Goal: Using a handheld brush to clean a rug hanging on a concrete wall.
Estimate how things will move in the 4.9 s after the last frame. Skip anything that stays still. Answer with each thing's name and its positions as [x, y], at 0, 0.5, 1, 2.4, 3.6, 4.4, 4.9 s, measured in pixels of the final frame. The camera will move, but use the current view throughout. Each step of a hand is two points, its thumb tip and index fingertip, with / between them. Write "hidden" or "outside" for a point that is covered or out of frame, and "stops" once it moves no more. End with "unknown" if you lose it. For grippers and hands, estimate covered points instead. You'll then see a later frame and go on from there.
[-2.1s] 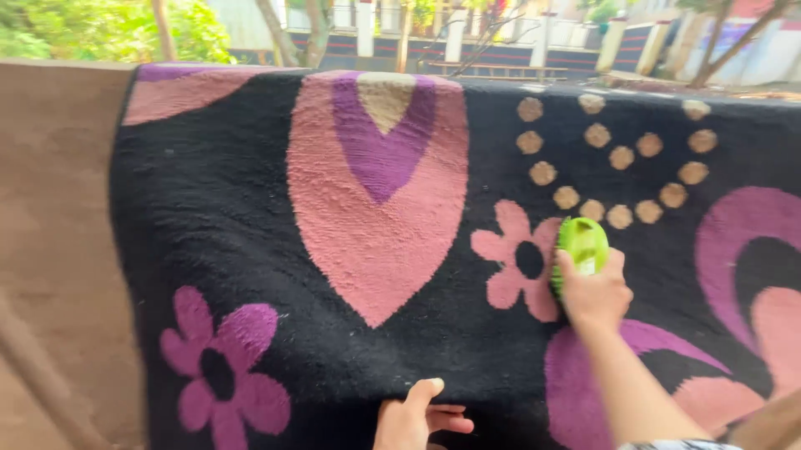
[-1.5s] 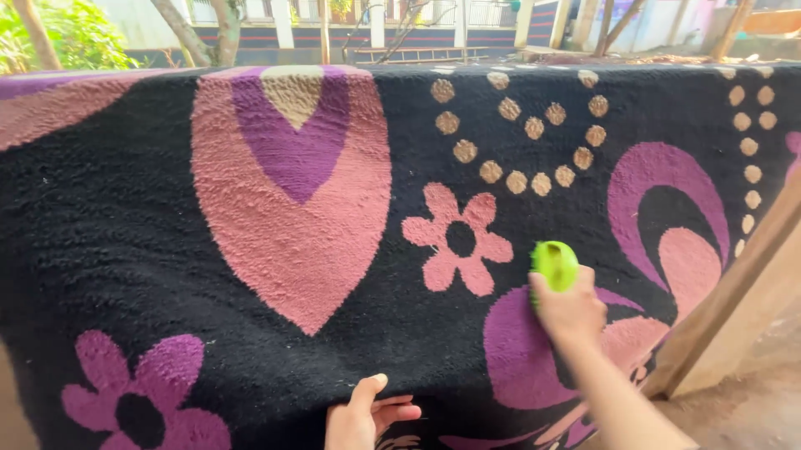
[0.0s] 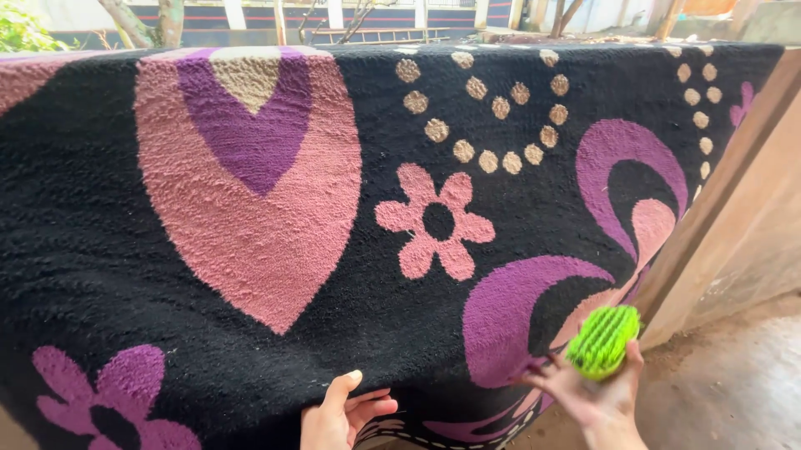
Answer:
green scrub brush: [602, 341] [586, 257] [549, 247] [564, 261] [675, 200] [623, 238] [589, 221]
left hand: [355, 375]/[365, 382] [335, 388]/[354, 394] [345, 371]/[358, 370] [474, 295]/[496, 298] [505, 293]/[511, 307] [507, 295]/[511, 309] [502, 299]/[509, 310]
right hand: [630, 342]/[572, 322] [634, 255]/[560, 236] [551, 225]/[534, 252] [569, 244]/[559, 269] [659, 211]/[676, 205] [623, 257]/[640, 232] [594, 245]/[612, 209]

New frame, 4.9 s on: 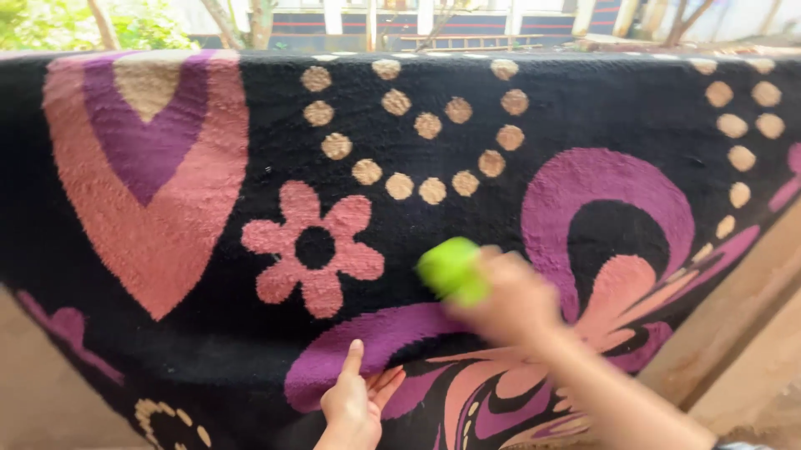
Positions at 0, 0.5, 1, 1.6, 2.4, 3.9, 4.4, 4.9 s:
green scrub brush: [453, 271] [407, 258] [327, 273] [330, 244] [376, 108] [406, 191] [394, 254] [371, 271]
left hand: [357, 343]/[372, 356] [359, 342]/[375, 357] [357, 346]/[374, 359] [357, 346]/[375, 359] [359, 351]/[378, 367] [360, 352]/[380, 365] [365, 352]/[383, 368] [368, 351]/[385, 368]
right hand: [451, 302]/[485, 262] [404, 289]/[429, 249] [339, 278]/[365, 238] [338, 276]/[347, 232] [372, 135]/[394, 105] [399, 219]/[430, 195] [394, 284]/[421, 245] [373, 296]/[398, 262]

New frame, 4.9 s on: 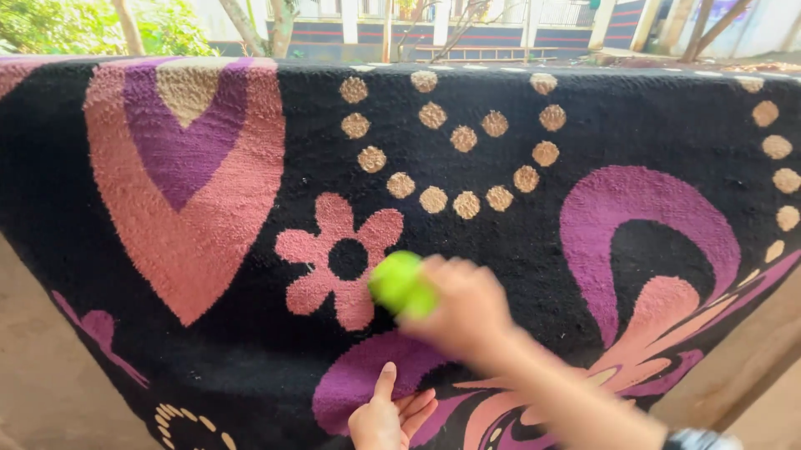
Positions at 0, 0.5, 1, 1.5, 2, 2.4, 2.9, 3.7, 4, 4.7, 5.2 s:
green scrub brush: [403, 285] [377, 320] [341, 278] [372, 265] [525, 283] [622, 284] [675, 334] [586, 322] [586, 326] [594, 332] [784, 378]
left hand: [390, 365]/[406, 384] [387, 370]/[403, 374] [390, 368]/[407, 381] [390, 367]/[409, 379] [391, 367]/[402, 378] [394, 365]/[407, 380] [389, 370]/[407, 389] [390, 370]/[415, 394] [393, 367]/[409, 385] [512, 329]/[543, 358] [497, 344]/[506, 364]
right hand: [403, 310]/[430, 278] [384, 351]/[400, 312] [365, 279]/[396, 246] [369, 279]/[398, 258] [534, 287]/[588, 288] [601, 289]/[641, 293] [621, 316]/[668, 316] [604, 303]/[568, 318] [593, 303]/[574, 316] [601, 311]/[589, 325] outside/[749, 373]

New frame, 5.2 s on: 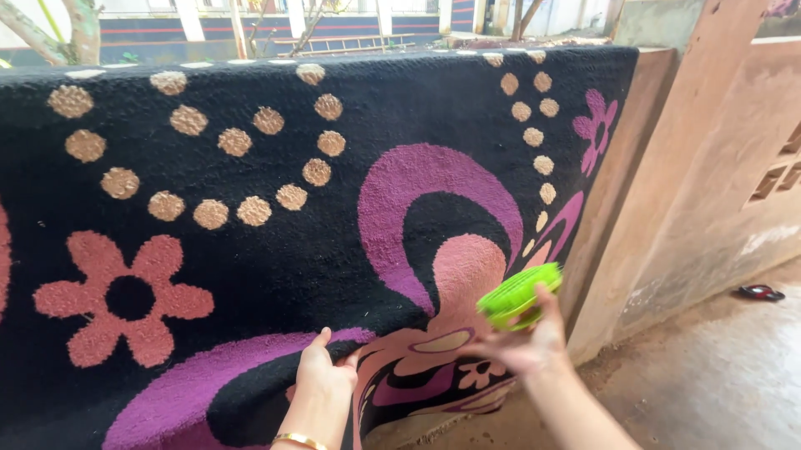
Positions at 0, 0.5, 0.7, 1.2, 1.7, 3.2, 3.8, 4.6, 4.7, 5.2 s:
green scrub brush: [519, 296] [490, 259] [514, 329] [544, 315] [415, 293] [390, 309] [426, 284] [451, 199] [384, 250] [419, 167]
left hand: [315, 337]/[334, 352] [328, 332]/[341, 338] [326, 332]/[336, 339] [335, 331]/[350, 340] [348, 333]/[378, 347] [339, 330]/[363, 341] [336, 334]/[356, 346] [337, 333]/[357, 343] [338, 332]/[363, 343] [334, 335]/[354, 346]
right hand: [539, 282]/[507, 298] [504, 241]/[466, 273] [534, 317]/[507, 320] [562, 305]/[532, 301] [431, 302]/[445, 265] [404, 313]/[426, 271] [423, 306]/[443, 264] [435, 217]/[461, 207] [382, 274]/[399, 242] [407, 186]/[434, 167]

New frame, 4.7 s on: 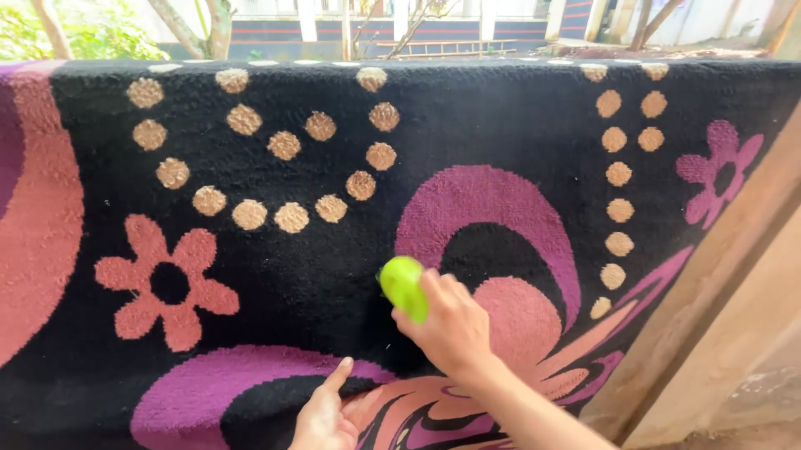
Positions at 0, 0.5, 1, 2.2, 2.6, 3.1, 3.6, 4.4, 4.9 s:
green scrub brush: [404, 288] [464, 198] [504, 166] [346, 238] [399, 87] [418, 145] [471, 199] [462, 297] [519, 244]
left hand: [347, 361]/[373, 379] [344, 362]/[363, 379] [345, 359]/[361, 376] [346, 360]/[352, 374] [350, 358]/[360, 369] [350, 359]/[358, 371] stops
right hand: [396, 315]/[423, 281] [447, 218]/[483, 201] [477, 180]/[501, 175] [356, 242]/[376, 214] [382, 105]/[419, 91] [402, 164]/[430, 156] [448, 219]/[480, 207] [456, 321]/[488, 296] [504, 256]/[540, 245]

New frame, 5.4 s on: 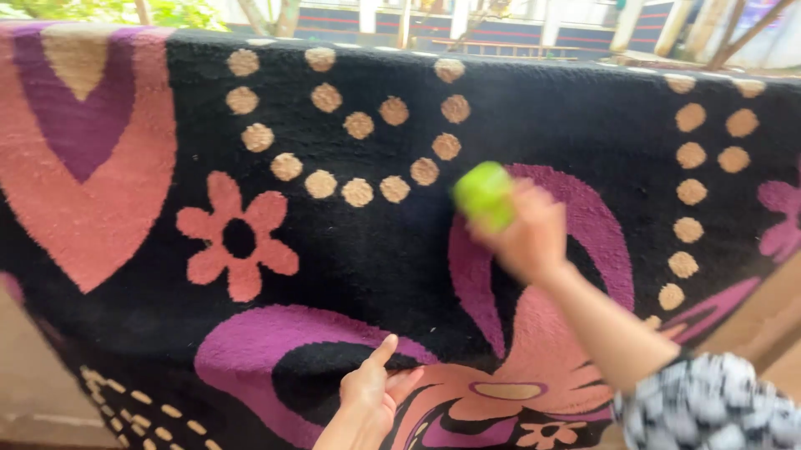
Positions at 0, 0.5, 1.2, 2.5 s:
green scrub brush: [484, 196] [410, 161] [324, 211] [359, 214]
right hand: [471, 224]/[502, 198] [396, 185]/[434, 165] [332, 240]/[341, 223] [373, 181]/[331, 213]

